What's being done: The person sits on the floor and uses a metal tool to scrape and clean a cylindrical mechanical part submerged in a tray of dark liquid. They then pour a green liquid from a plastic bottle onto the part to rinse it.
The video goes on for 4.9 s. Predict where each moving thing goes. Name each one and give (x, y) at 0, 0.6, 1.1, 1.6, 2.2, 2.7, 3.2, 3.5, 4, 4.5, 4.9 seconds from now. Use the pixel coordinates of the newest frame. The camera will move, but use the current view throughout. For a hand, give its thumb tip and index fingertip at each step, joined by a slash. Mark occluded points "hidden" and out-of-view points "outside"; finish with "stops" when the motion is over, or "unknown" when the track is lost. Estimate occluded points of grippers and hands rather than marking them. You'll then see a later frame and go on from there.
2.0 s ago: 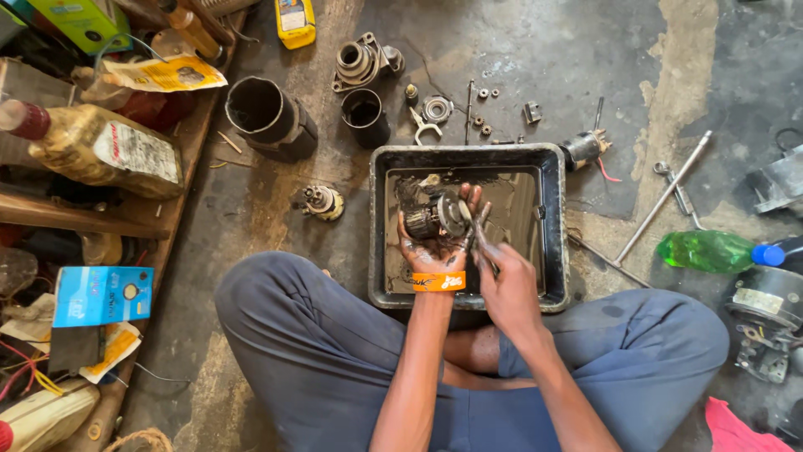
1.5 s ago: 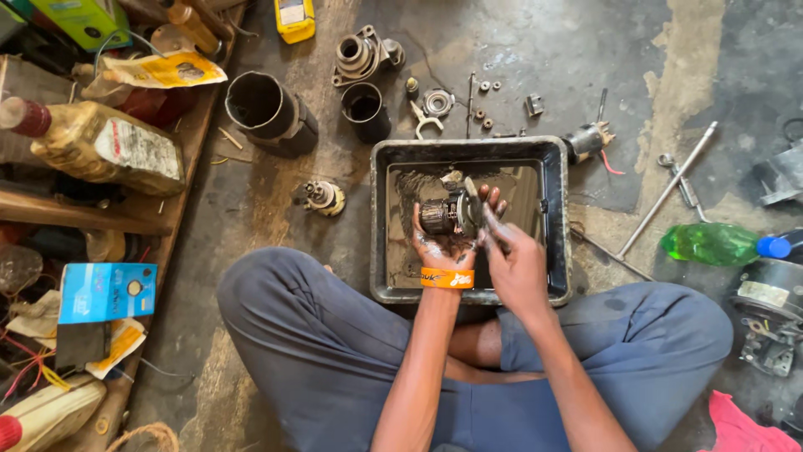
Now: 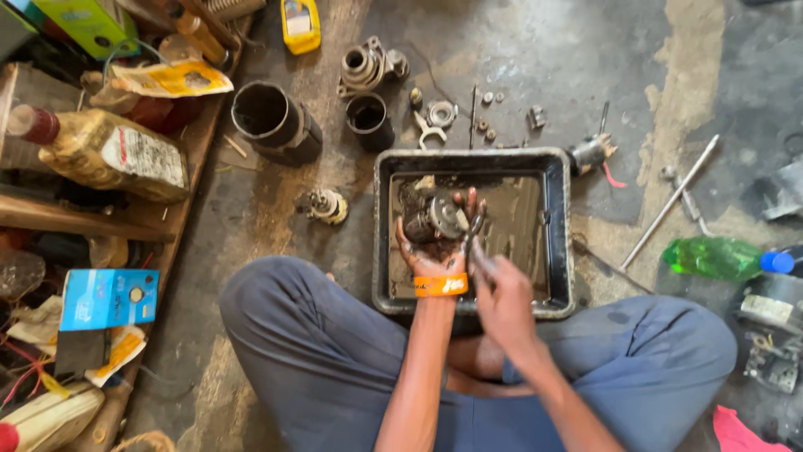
cylindrical metal motor armature: (435, 218) (443, 224) (444, 225) (440, 225) (438, 223) (447, 222) (436, 223) (441, 223) (483, 218) (472, 249) (465, 234)
slim cleaning brush: (474, 240) (472, 243) (487, 243) (479, 256) (476, 254) (488, 239) (480, 251) (483, 253) (554, 219) (537, 220) (533, 221)
left hand: (396, 222)/(435, 191) (409, 219)/(444, 193) (410, 219)/(447, 198) (411, 219)/(441, 205) (406, 218)/(432, 203) (414, 222)/(430, 211) (407, 218)/(428, 203) (411, 217)/(431, 204) (489, 242)/(484, 209) (487, 274)/(483, 241) (481, 256)/(470, 226)
right hand: (478, 273)/(476, 263) (483, 265)/(480, 252) (485, 259)/(483, 250) (482, 263)/(481, 254) (482, 265)/(481, 253) (486, 262)/(484, 257) (484, 267)/(486, 260) (487, 263)/(486, 256) (552, 243)/(554, 217) (539, 245)/(539, 221) (536, 245)/(537, 221)

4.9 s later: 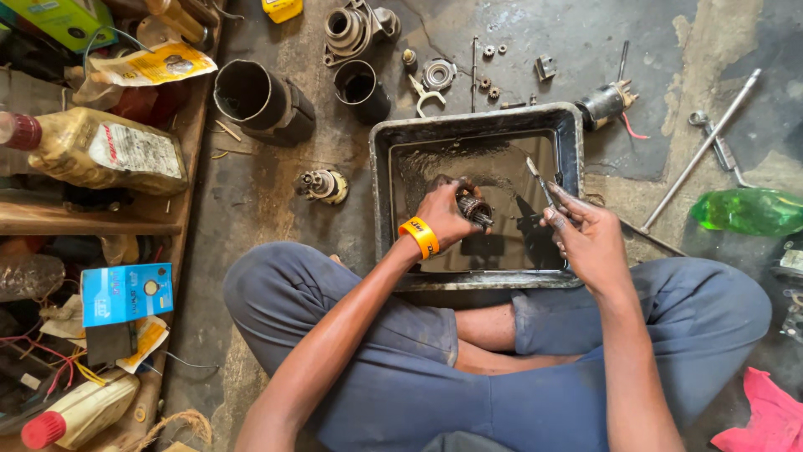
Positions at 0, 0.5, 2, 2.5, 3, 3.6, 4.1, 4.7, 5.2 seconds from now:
slim cleaning brush: (543, 188) (539, 219) (529, 247) (525, 238) (518, 236) (519, 243) (517, 245) (514, 245) (503, 246)
left hand: (488, 230)/(474, 197) (471, 222)/(466, 193) (462, 224)/(447, 191) (459, 228)/(446, 190) (488, 247)/(486, 233) (471, 256)/(472, 253) (482, 226)/(466, 233) (458, 232)/(448, 223) (468, 236)/(474, 234)
right hand: (547, 216)/(548, 188) (548, 235)/(545, 216) (533, 272)/(535, 243) (535, 253)/(539, 235) (531, 250)/(534, 231) (527, 254)/(528, 235) (524, 254)/(522, 238) (524, 257)/(519, 238) (515, 259)/(511, 252)

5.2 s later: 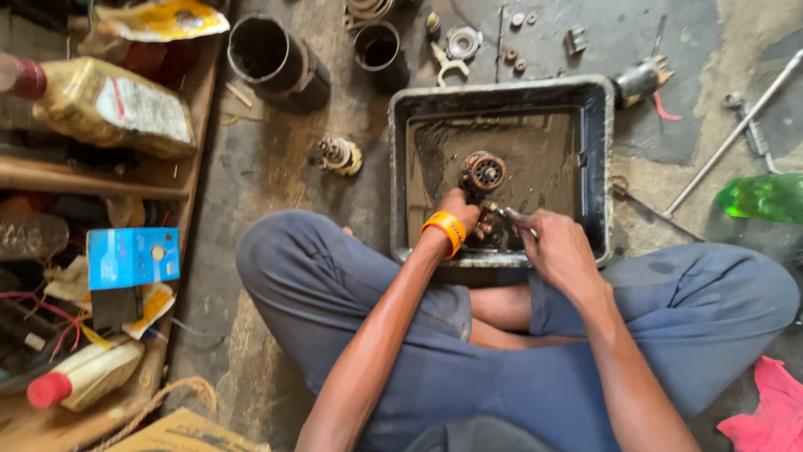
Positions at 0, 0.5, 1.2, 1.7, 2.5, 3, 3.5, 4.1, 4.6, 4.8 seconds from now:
slim cleaning brush: (512, 220) (509, 224) (516, 222) (512, 230) (505, 226) (538, 221) (538, 220) (540, 229) hidden hidden
left hand: (474, 211)/(480, 209) (475, 209)/(479, 209) (476, 206)/(482, 204) (478, 203)/(483, 203) (480, 203)/(479, 207) (460, 212)/(458, 208) (447, 203)/(443, 177) (482, 144)/(462, 125) (498, 169)/(464, 163) (499, 182)/(471, 174)
right hand: (524, 233)/(519, 226) (521, 234)/(520, 227) (522, 230)/(519, 223) (518, 232)/(517, 227) (517, 240)/(522, 233) (552, 235)/(544, 224) (550, 240)/(558, 213) (518, 213)/(533, 174) (491, 211)/(510, 160) (490, 206)/(504, 162)

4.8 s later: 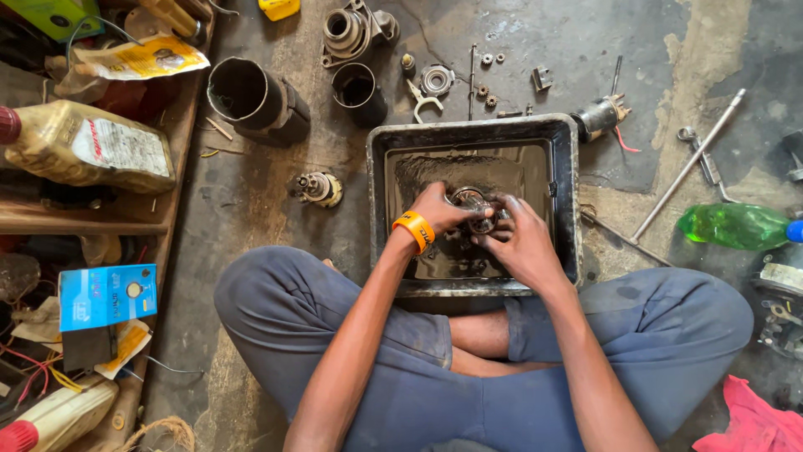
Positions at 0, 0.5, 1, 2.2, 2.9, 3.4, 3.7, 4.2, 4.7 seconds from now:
cylindrical metal motor armature: (473, 211) (486, 215) (493, 214) (493, 199) (495, 194) (458, 191) (473, 194) (483, 212) (486, 210)
green plastic bottle with blue cap: (738, 227) (738, 227) (738, 227) (731, 212) (755, 213) outside (765, 139) (662, 186) (652, 187)
left hand: (484, 214)/(456, 205) (500, 246)/(475, 200) (514, 233)/(505, 214) (520, 199)/(484, 174) (520, 200)/(477, 169) (426, 158)/(460, 169) (443, 160)/(473, 170) (464, 172)/(487, 190) (463, 173)/(481, 171)
right hand: (477, 239)/(489, 197) (492, 240)/(497, 204) (501, 245)/(507, 203) outside/(759, 210) outside/(763, 200) outside (792, 142)/(763, 130) (606, 193)/(694, 153) (605, 192)/(666, 168)

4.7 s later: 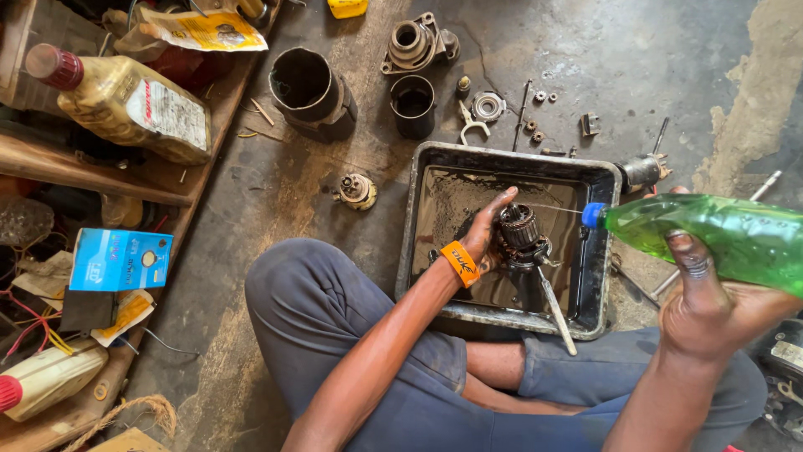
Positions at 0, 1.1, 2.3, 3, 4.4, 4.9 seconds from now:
green plastic bottle with blue cap: (709, 236) (690, 232) (671, 234) (643, 238) (680, 244) (696, 236)
left hand: (509, 191)/(521, 192) (514, 201)/(531, 201) (524, 209)/(535, 215) (523, 203)/(532, 219) (560, 275)/(515, 182) (557, 273)/(516, 183)
right hand: (674, 233)/(739, 220) (674, 230)/(719, 213) (669, 237)/(689, 215) (639, 250)/(667, 223) (699, 260)/(701, 233) (700, 243)/(716, 224)

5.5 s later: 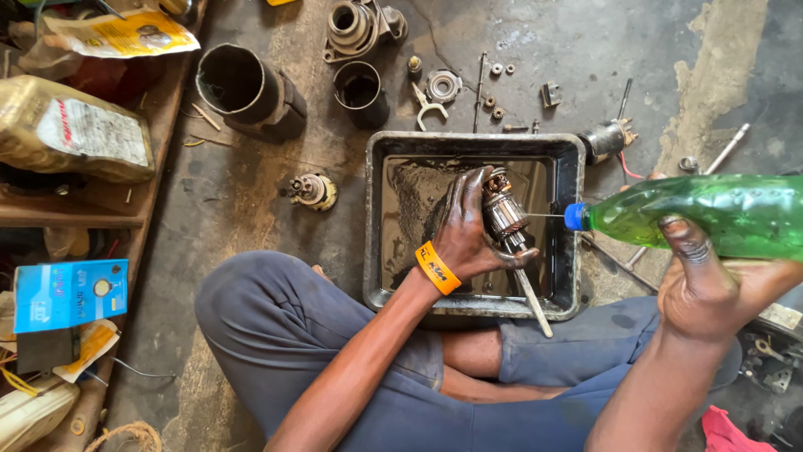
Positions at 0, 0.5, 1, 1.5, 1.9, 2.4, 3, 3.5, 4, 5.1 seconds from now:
cylindrical metal motor armature: (504, 212) (505, 213) (510, 216) (500, 213) (490, 210) (483, 209) (476, 206) (473, 205) (471, 207) (475, 200)
green plastic bottle with blue cap: (703, 217) (705, 213) (731, 218) (739, 212) (734, 208) (693, 214) (624, 209) (618, 207) (596, 218) (597, 208)
left hand: (531, 256)/(485, 168) (530, 263)/(492, 169) (532, 268)/(498, 177) (466, 190)/(501, 183) (457, 182)/(482, 189) (463, 185)/(475, 185) (460, 179)/(474, 177) (456, 175)/(471, 184) (452, 175)/(468, 186) (472, 180)/(473, 192)
right hand: (668, 221)/(721, 200) (678, 211)/(734, 193) (702, 222)/(764, 198) (711, 217)/(765, 199) (713, 211)/(762, 197) (684, 219)/(716, 193) (633, 213)/(649, 189) (626, 213)/(636, 185) (581, 222)/(618, 188) (581, 204)/(611, 183)

